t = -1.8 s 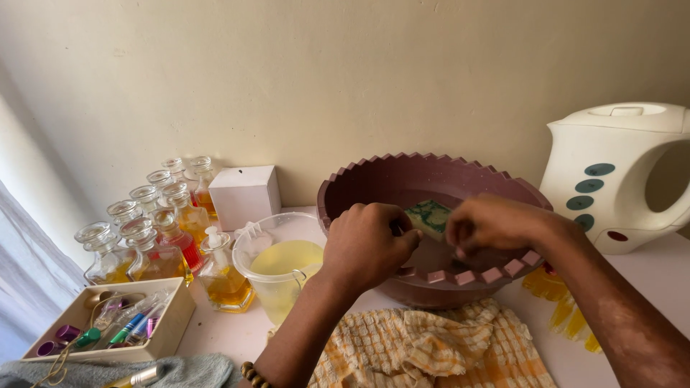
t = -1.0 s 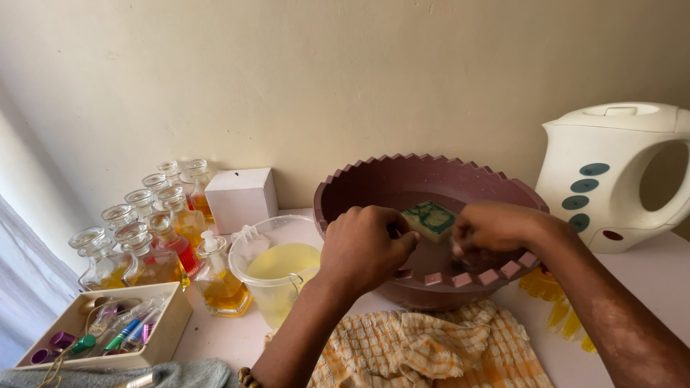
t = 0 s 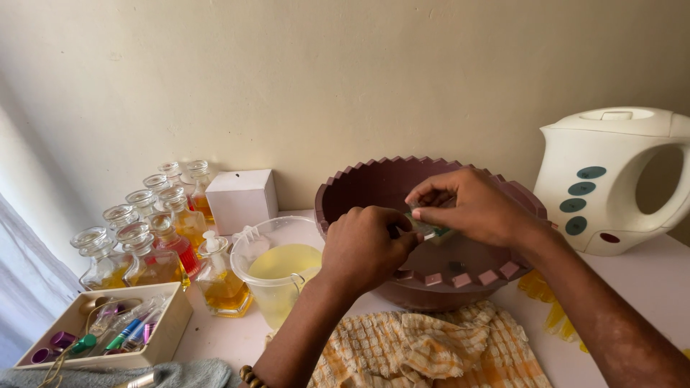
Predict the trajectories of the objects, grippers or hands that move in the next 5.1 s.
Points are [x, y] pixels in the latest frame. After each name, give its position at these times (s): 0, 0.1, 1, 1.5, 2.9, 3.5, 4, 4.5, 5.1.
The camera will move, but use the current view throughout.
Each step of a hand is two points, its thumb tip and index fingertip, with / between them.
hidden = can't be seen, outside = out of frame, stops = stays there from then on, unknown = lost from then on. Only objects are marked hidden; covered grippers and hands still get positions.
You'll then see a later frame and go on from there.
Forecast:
small clear glass vial: [430, 230] [421, 209] [418, 212] [429, 208] [416, 205] [434, 206] [422, 212] [416, 208] [410, 216]
right hand: [417, 212]/[409, 203] [421, 210]/[409, 201] [418, 206]/[411, 194] [419, 200]/[414, 184] [420, 195]/[416, 175] [424, 210]/[415, 203] [420, 206]/[411, 189] [418, 198]/[414, 178] [424, 259]/[420, 245]

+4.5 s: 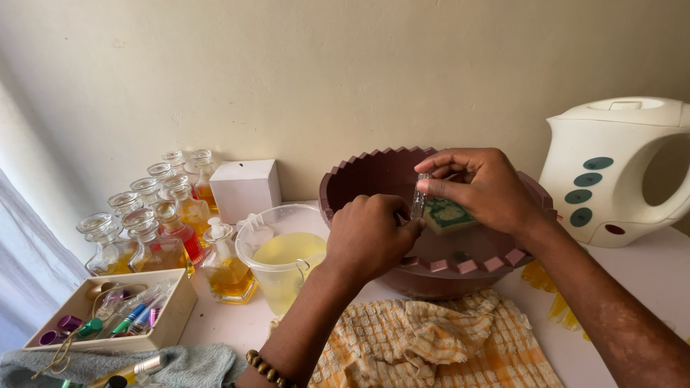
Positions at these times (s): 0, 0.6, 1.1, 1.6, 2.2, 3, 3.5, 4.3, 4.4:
small clear glass vial: [420, 196] [415, 205] [410, 212] [412, 201] [402, 194] [489, 84] [461, 145] [467, 134] [563, 64]
left hand: [415, 218]/[406, 220] [415, 222]/[408, 220] [410, 219]/[405, 207] [411, 222]/[403, 209] [401, 211]/[394, 212] [439, 211]/[400, 239] [442, 223]/[403, 247] [442, 230]/[399, 252] [443, 229]/[397, 254]
right hand: [422, 186]/[419, 167] [427, 249]/[424, 235] [412, 217]/[405, 215] [413, 191]/[408, 173] [423, 210]/[397, 167] [520, 101]/[519, 116] [447, 170]/[458, 124] [458, 153]/[490, 114] [519, 75]/[598, 47]

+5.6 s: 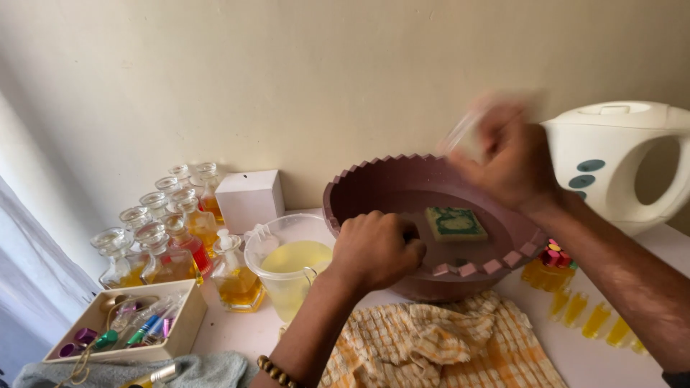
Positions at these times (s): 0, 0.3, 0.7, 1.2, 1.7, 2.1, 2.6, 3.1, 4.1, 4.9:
small clear glass vial: [463, 130] [442, 133] [595, 56] [529, 93] [475, 126] [499, 105] [545, 81] [469, 130] [477, 124] [502, 108]
left hand: [415, 246]/[402, 248] [413, 241]/[399, 245] [415, 244]/[400, 248] [416, 241]/[408, 254] [416, 240]/[401, 260] [417, 241]/[403, 261] [416, 239]/[402, 260] [415, 239]/[399, 260] [415, 244]/[403, 262] [418, 241]/[406, 258]
right hand: [449, 151]/[489, 142] [422, 161]/[455, 105] [568, 47]/[605, 54] [486, 113]/[559, 55] [458, 152]/[494, 157] [476, 123]/[523, 77] [512, 97]/[582, 56] [457, 153]/[500, 154] [498, 134]/[501, 148] [481, 128]/[518, 115]

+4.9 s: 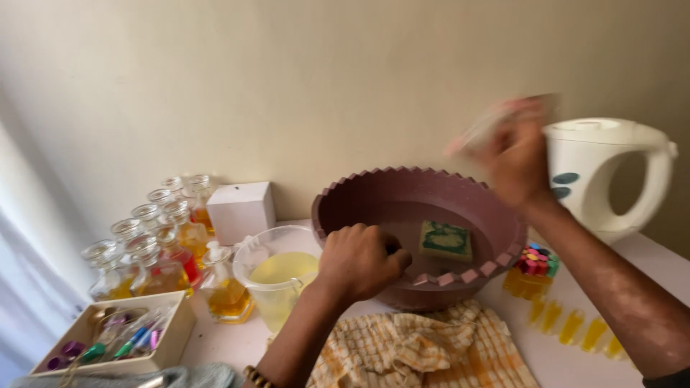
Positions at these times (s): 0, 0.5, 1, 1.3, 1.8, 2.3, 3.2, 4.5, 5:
small clear glass vial: [481, 128] [504, 118] [500, 117] [463, 161] [425, 199] [404, 232] [414, 201] [392, 231] [397, 241]
green and yellow sponge: [445, 240] [445, 240] [445, 240] [445, 240] [445, 240] [445, 240] [445, 240] [445, 240] [414, 188]
left hand: [401, 254]/[390, 270] [397, 255]/[391, 268] [400, 255]/[390, 262] [399, 255]/[391, 270] [396, 256]/[392, 268] [396, 253]/[392, 265] [397, 254]/[391, 268] [381, 239]/[381, 238] [391, 247]/[380, 245]
right hand: [462, 147]/[496, 136] [478, 127]/[529, 104] [476, 138]/[520, 102] [458, 179]/[451, 151] [441, 192]/[434, 207] [410, 243]/[410, 233] [409, 214]/[404, 200] [417, 256]/[402, 207] [421, 209]/[405, 193]

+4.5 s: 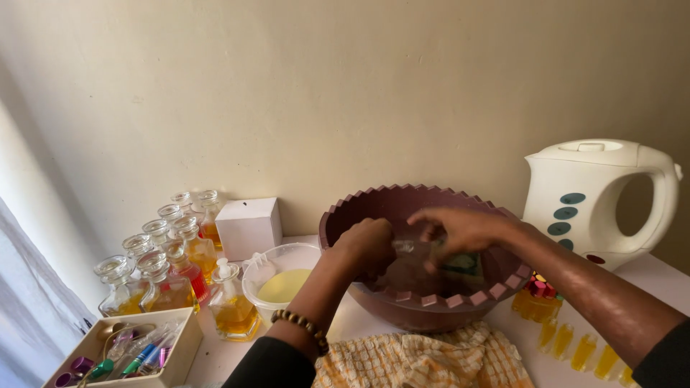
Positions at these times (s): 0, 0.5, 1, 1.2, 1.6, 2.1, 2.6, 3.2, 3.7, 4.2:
small clear glass vial: [400, 247] [405, 257] hidden hidden hidden hidden [430, 232] [417, 256] hidden hidden
green and yellow sponge: [458, 263] [426, 214] [414, 222] [428, 209] [413, 211] [416, 189] [421, 219] [436, 250] [400, 194] [414, 175]
left hand: [389, 255]/[389, 253] [399, 263]/[388, 261] [407, 235]/[411, 242] [419, 229]/[418, 232] [411, 228]/[404, 230] [433, 201]/[433, 221] [414, 242]/[411, 243] [417, 260]/[410, 263] [410, 202]/[417, 205] [413, 191]/[426, 201]
right hand: [425, 272]/[409, 222] [429, 225]/[412, 209] [405, 217]/[395, 225] [420, 193]/[437, 231] [410, 194]/[418, 230] [431, 179]/[444, 210] [418, 204]/[431, 230] [448, 254]/[442, 253] [396, 192]/[393, 195] [409, 175]/[411, 186]

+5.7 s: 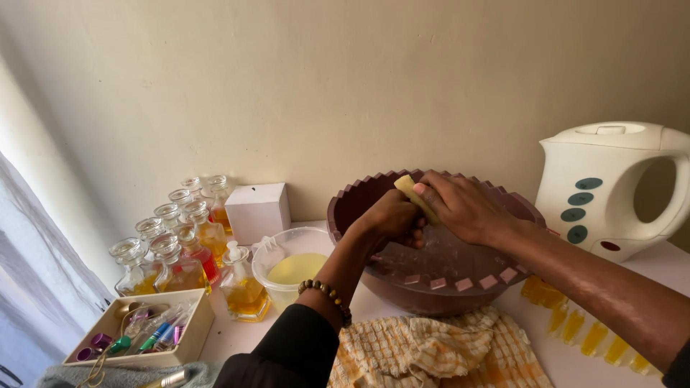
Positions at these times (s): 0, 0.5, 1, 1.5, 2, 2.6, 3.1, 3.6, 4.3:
green and yellow sponge: [416, 195] [438, 208] [425, 188] [442, 202] [459, 268] [427, 188] [434, 190] [435, 243] [409, 193]
left hand: [427, 211]/[427, 218] [414, 211]/[416, 210] [440, 206]/[436, 220] [425, 216]/[421, 219] [406, 242]/[400, 248] [416, 181]/[411, 187] [412, 204]/[412, 207] [413, 240]/[404, 234] [411, 193]/[415, 194]
right hand: [418, 181]/[426, 199] [423, 183]/[443, 212] [433, 171]/[454, 199] [434, 180]/[457, 208] [469, 280]/[465, 276] [421, 163]/[413, 172] [419, 200]/[429, 181] [430, 226]/[441, 241] [420, 183]/[425, 196]

